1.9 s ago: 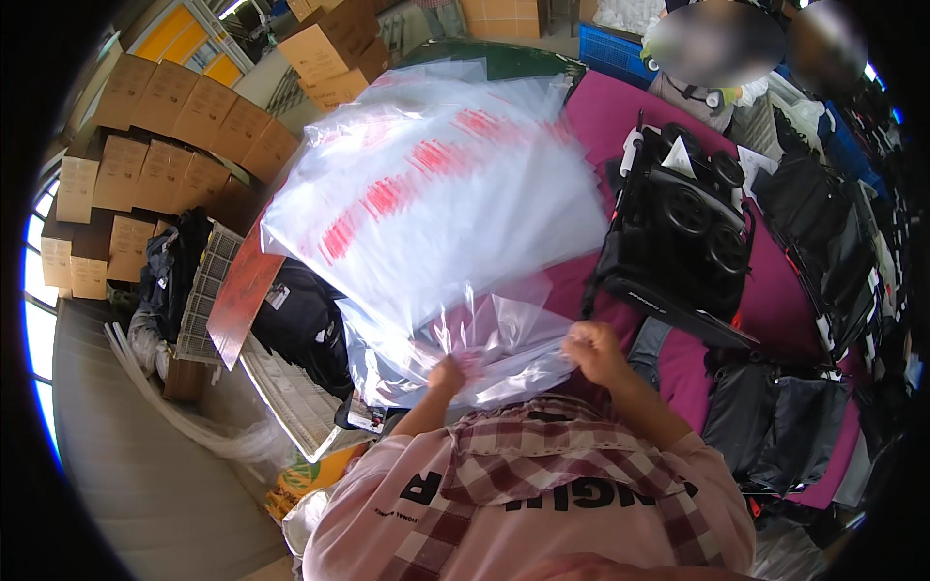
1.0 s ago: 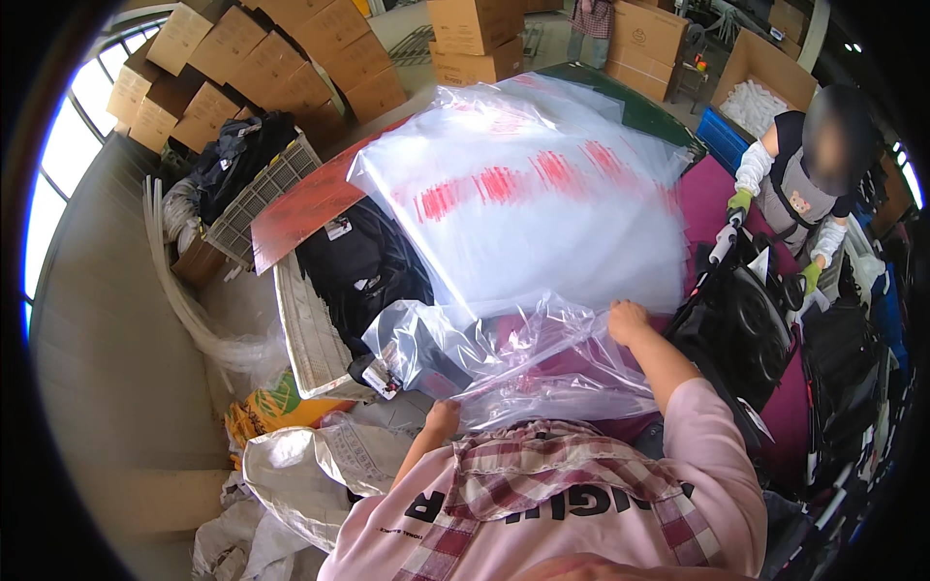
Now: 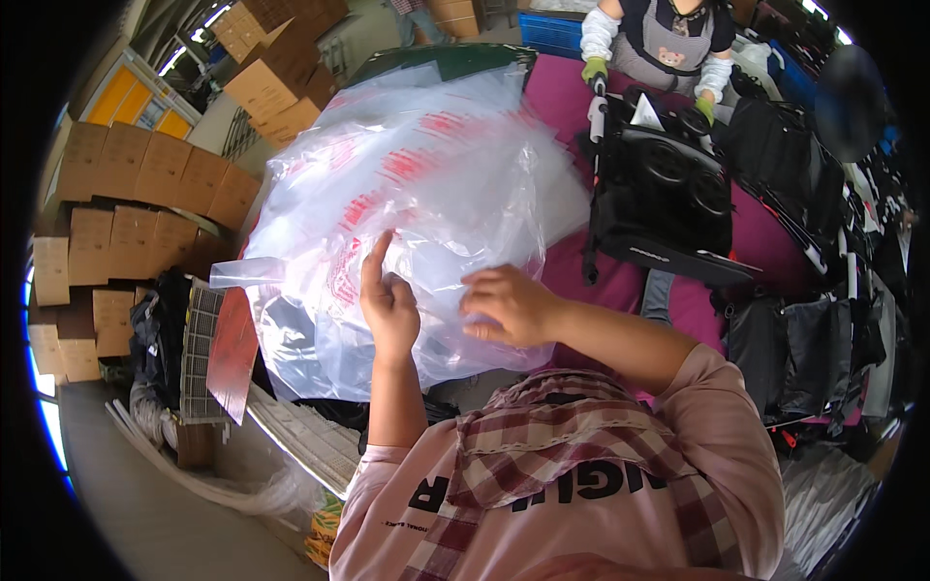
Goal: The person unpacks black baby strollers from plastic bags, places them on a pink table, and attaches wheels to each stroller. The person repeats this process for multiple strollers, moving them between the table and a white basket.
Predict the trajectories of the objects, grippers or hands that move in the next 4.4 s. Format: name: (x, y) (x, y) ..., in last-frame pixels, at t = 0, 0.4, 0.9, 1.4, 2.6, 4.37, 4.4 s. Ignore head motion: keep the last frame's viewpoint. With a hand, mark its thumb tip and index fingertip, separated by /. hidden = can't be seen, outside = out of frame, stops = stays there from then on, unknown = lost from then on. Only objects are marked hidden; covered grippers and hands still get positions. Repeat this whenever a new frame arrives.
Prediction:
clear plastic bag: (414, 276) (437, 292) (437, 264) (525, 277) (616, 211) (638, 151) (638, 151)
left hand: (396, 290)/(390, 247) (393, 362)/(398, 321) (347, 303)/(315, 263) (550, 211)/(541, 165) (623, 83)/(598, 82) (744, 304)/(742, 272) (750, 304)/(745, 272)
right hand: (475, 326)/(476, 307) (460, 244)/(460, 201) (486, 379)/(470, 356) (604, 355)/(605, 352) (664, 277)/(660, 271) (759, 434)/(767, 443) (759, 432)/(765, 443)

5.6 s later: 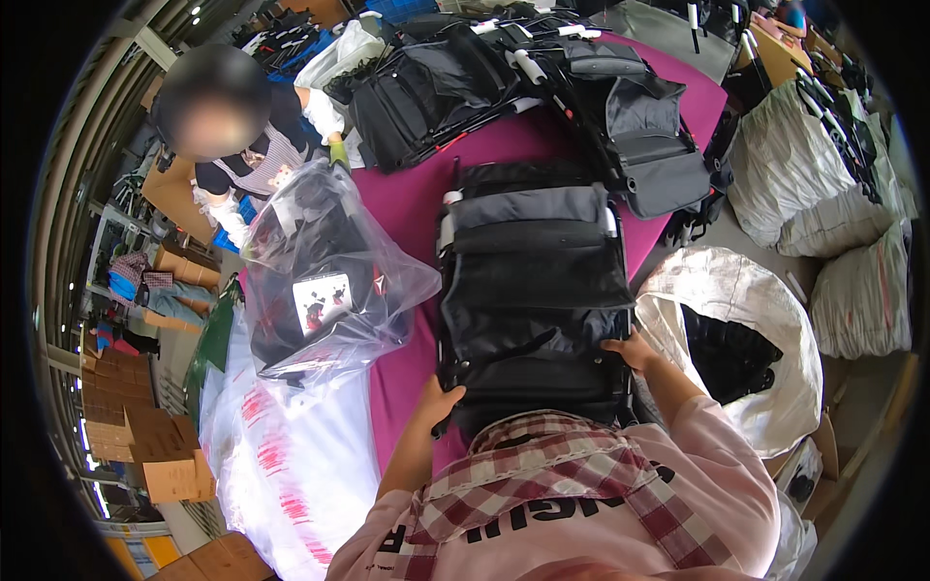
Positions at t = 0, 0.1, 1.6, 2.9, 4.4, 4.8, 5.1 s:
folded black stroller: (533, 298) (516, 301) (457, 317) (462, 328) (450, 301) (442, 298) (378, 338)
left hand: (464, 387)/(449, 379) (453, 403)/(441, 397) (410, 427)/(427, 421) (473, 456)/(451, 451) (402, 406)/(418, 405) (401, 389)/(429, 389) (352, 448)/(364, 444)
right hand: (601, 344)/(615, 327) (589, 328)/(600, 320) (547, 285)/(550, 289) (595, 362)/(600, 358) (566, 250)/(558, 262) (513, 238)/(509, 255) (421, 254)/(423, 258)

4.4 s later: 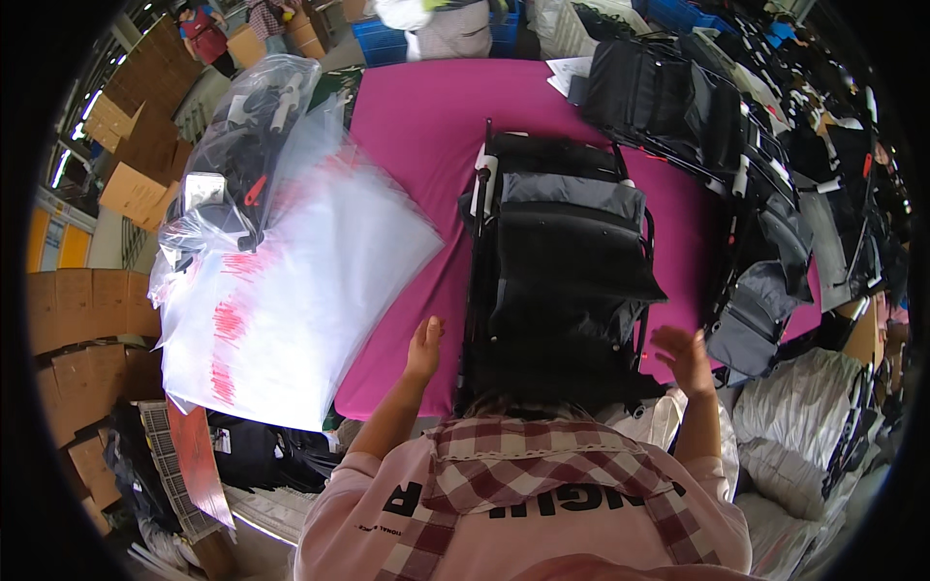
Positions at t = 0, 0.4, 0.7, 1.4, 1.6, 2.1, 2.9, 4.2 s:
folded black stroller: (564, 276) (547, 260) (474, 244) (490, 206) stops
black stroller canopy: hidden hidden hidden (334, 476) (332, 480) (345, 466) (176, 510) (270, 449)
left hand: (442, 319)/(449, 327) (444, 299)/(462, 319) (360, 317)/(369, 319) (366, 430)/(370, 432) (358, 454)/(359, 460) (366, 442)/(372, 461) (224, 499)/(218, 493) (157, 500)/(132, 430)
right hand: (687, 335)/(664, 332) (640, 275)/(619, 280) (580, 219)/(571, 221) (345, 372)/(338, 369) (324, 441)/(316, 436) (366, 445)/(361, 435) (304, 454)/(290, 420) (365, 317)/(325, 328)

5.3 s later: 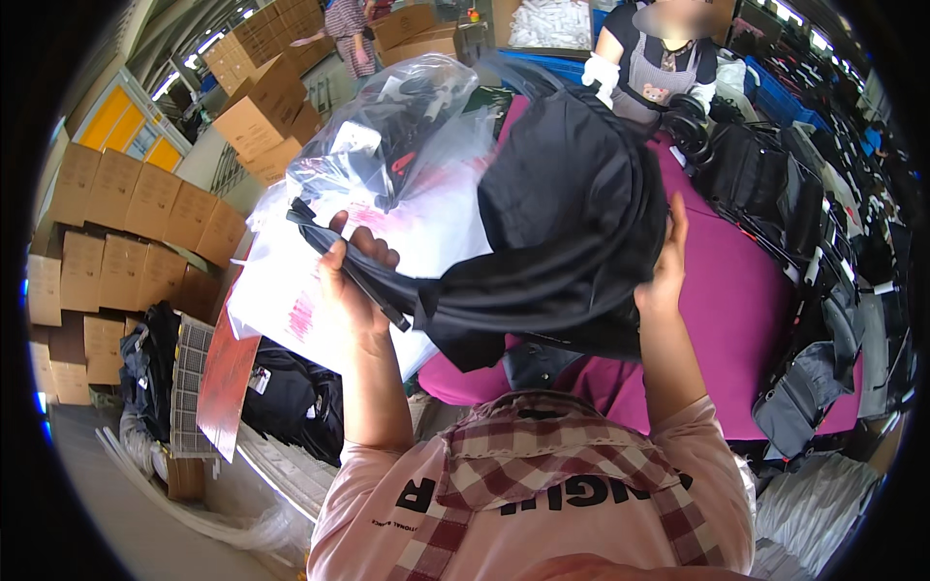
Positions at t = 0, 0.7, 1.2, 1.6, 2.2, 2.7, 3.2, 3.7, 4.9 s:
black stroller canopy: (545, 240) (557, 283) (603, 300) (621, 248) (616, 246) (613, 232) stops
left hand: (333, 246)/(343, 215) (398, 224)/(419, 219) (543, 252)/(535, 238) (581, 212)/(564, 198) (580, 218)/(578, 198) (600, 366)/(617, 352) (572, 421)/(593, 413) (563, 447)/(576, 423) (560, 414)/(548, 402)
right hand: (656, 228)/(670, 194) (695, 274)/(695, 248) (689, 314)/(691, 296) (676, 261)/(677, 241) (665, 250)/(670, 235) (625, 469)/(627, 467) (610, 537)/(611, 537) (646, 536)/(645, 539) (661, 506)/(656, 505)

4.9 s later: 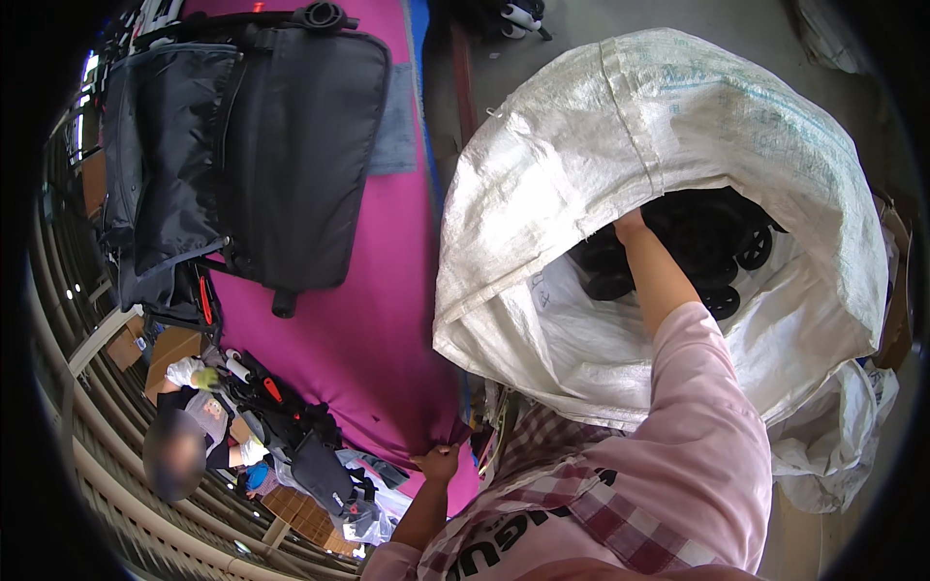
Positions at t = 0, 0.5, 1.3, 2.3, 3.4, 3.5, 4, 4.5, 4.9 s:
black stroller wheel: hidden (651, 298) (407, 519) (295, 454) (286, 469) stops
black stroller wheel: hidden (677, 274) (371, 548) (269, 449) stops
clear plastic bag: hidden hidden (420, 490) (420, 490) (423, 488) (423, 486) (426, 487) (436, 498) (505, 496)
left hand: (457, 446)/(452, 451) (461, 434)/(451, 429) (405, 502)/(403, 492) (305, 445)/(315, 441) (434, 487)/(427, 491) (432, 487)/(427, 491) (426, 511)/(430, 507) (475, 502)/(479, 495) (515, 502)/(519, 501)
right hand: (605, 187)/(607, 183) (657, 280)/(664, 269) (371, 517)/(369, 509) (274, 428)/(278, 414) (445, 419)/(451, 411) (427, 416)/(434, 414) (428, 435)/(434, 423) (430, 472)/(437, 459) (423, 467)/(424, 464)

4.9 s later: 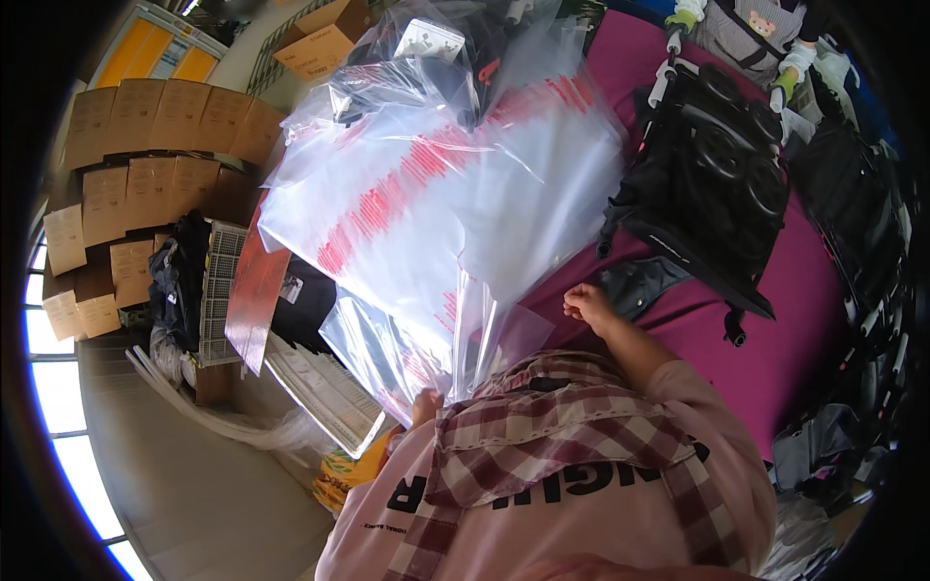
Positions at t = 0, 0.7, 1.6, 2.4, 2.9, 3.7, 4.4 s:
clear plastic bag: (429, 341) (441, 339) (461, 348) (446, 350) (457, 368) (479, 351) (501, 352)
left hand: (447, 380)/(432, 372) (514, 338)/(501, 338) (555, 349)/(546, 350) (479, 359)/(475, 366) (513, 349)/(513, 357) (517, 344)/(526, 357) (463, 373)/(465, 378)
right hand: (564, 296)/(564, 298) (593, 333)/(591, 334) (557, 325)/(560, 332) (510, 328)/(515, 336) (525, 348)/(535, 347) (556, 320)/(550, 325) (584, 312)/(587, 315)

